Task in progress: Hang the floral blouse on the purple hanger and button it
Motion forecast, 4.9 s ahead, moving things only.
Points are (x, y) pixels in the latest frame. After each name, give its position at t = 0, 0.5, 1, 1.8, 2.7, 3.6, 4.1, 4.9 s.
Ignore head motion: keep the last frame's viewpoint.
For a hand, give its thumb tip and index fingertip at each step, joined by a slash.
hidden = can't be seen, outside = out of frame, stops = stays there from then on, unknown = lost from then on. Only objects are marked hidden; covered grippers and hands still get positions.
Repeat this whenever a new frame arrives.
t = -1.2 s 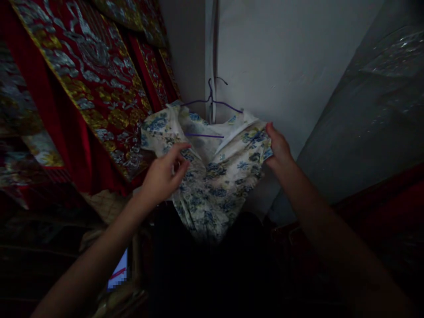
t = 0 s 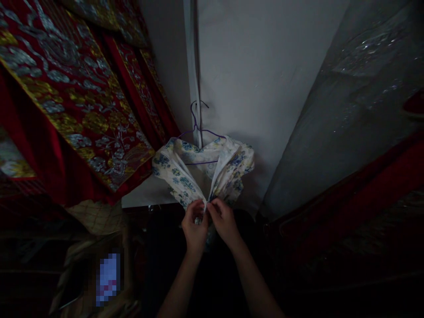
white floral blouse: (204, 181) (202, 179) (200, 182) (196, 184) (214, 195) (204, 193) (194, 207) (197, 203)
left hand: (207, 209)/(202, 202) (212, 213)/(212, 210) (214, 206)/(219, 206) (151, 184)/(155, 186) (203, 186)/(209, 191) (204, 186)/(197, 174) (175, 198)/(179, 203) (161, 182)/(167, 188)
right hand: (207, 203)/(207, 210) (206, 181)/(207, 190) (212, 150)/(210, 159) (194, 195)/(195, 205) (209, 191)/(204, 186) (199, 165)/(198, 159) (208, 152)/(205, 158) (214, 163)/(219, 169)

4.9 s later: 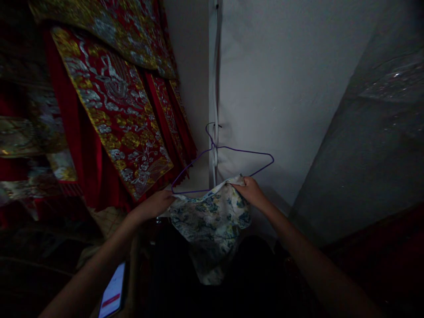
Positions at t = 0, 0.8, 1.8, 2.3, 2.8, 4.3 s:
white floral blouse: (211, 223) (212, 221) (231, 199) (221, 205) (221, 201) (213, 213)
purple wire hanger: (217, 161) (220, 162) (213, 152) (213, 153) (214, 151) (230, 164)
left hand: (177, 197)/(182, 203) (191, 166)/(198, 160) (188, 160)/(190, 160) (192, 156)/(194, 153) (183, 166)/(186, 164) (195, 190)/(206, 192)

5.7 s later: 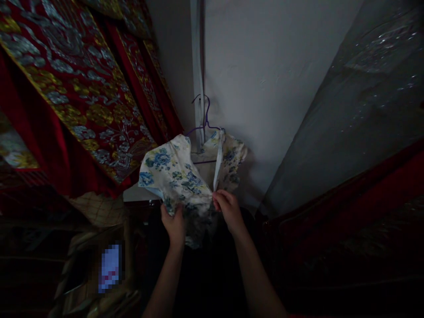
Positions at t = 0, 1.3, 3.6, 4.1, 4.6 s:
white floral blouse: (194, 184) (202, 179) (209, 214) (219, 204) (213, 225)
left hand: (183, 203)/(173, 199) (206, 195)/(208, 189) (208, 192)/(210, 194) (188, 175)/(188, 163) (206, 212)/(207, 217)
right hand: (213, 193)/(215, 203) (210, 154)/(211, 159) (215, 193)/(214, 201) (227, 176)/(203, 186) (201, 184)/(202, 203)

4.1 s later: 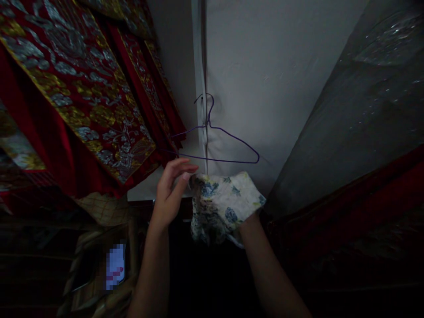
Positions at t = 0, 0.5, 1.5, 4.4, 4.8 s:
white floral blouse: (222, 203) (216, 224) (211, 191) (206, 241) (196, 210)
purple wire hanger: (209, 140) (209, 140) (209, 140) (193, 166) (173, 177)
left hand: (191, 174)/(191, 162) (209, 211)/(210, 216) (179, 162)/(175, 168) (203, 175)/(205, 176) (172, 169)/(169, 178)
right hand: (230, 175)/(205, 185) (204, 183)/(204, 202) (247, 167)/(240, 166) unknown

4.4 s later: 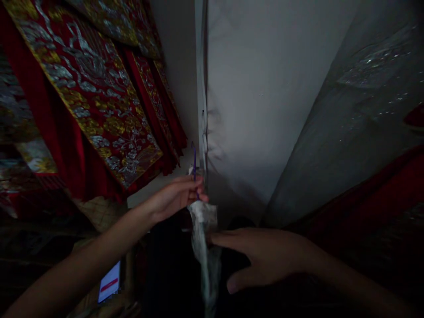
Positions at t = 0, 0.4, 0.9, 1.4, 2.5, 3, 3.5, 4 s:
white floral blouse: (205, 243) (196, 215) (204, 183) (203, 183) (204, 185) (202, 184) (204, 189) (220, 185)
purple wire hanger: (195, 172) (177, 182) (192, 136) (202, 130) (197, 147) stops
left hand: (203, 181)/(205, 182) (175, 175)/(172, 183) (189, 180)/(193, 169) (199, 191)/(202, 191) (213, 165)/(209, 149) (203, 156)/(193, 138) (205, 166)/(195, 143) (204, 176)/(200, 163)

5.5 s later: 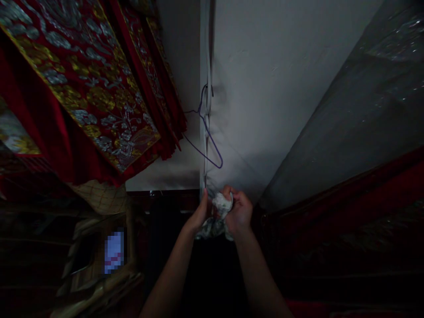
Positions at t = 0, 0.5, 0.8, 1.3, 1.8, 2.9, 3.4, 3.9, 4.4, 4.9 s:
white floral blouse: (217, 214) (211, 234) (207, 250) (198, 231) (183, 215) (191, 204) (192, 200) (185, 196) (208, 188) (197, 190)
right hand: (231, 194)/(231, 203) (227, 192)/(221, 191) (202, 210)/(198, 217) (220, 230)/(214, 217) (207, 216)/(204, 204) (222, 187)/(227, 189) (226, 161)/(228, 160) (206, 142)/(209, 147) (222, 138)/(228, 138) (210, 132)/(215, 133)

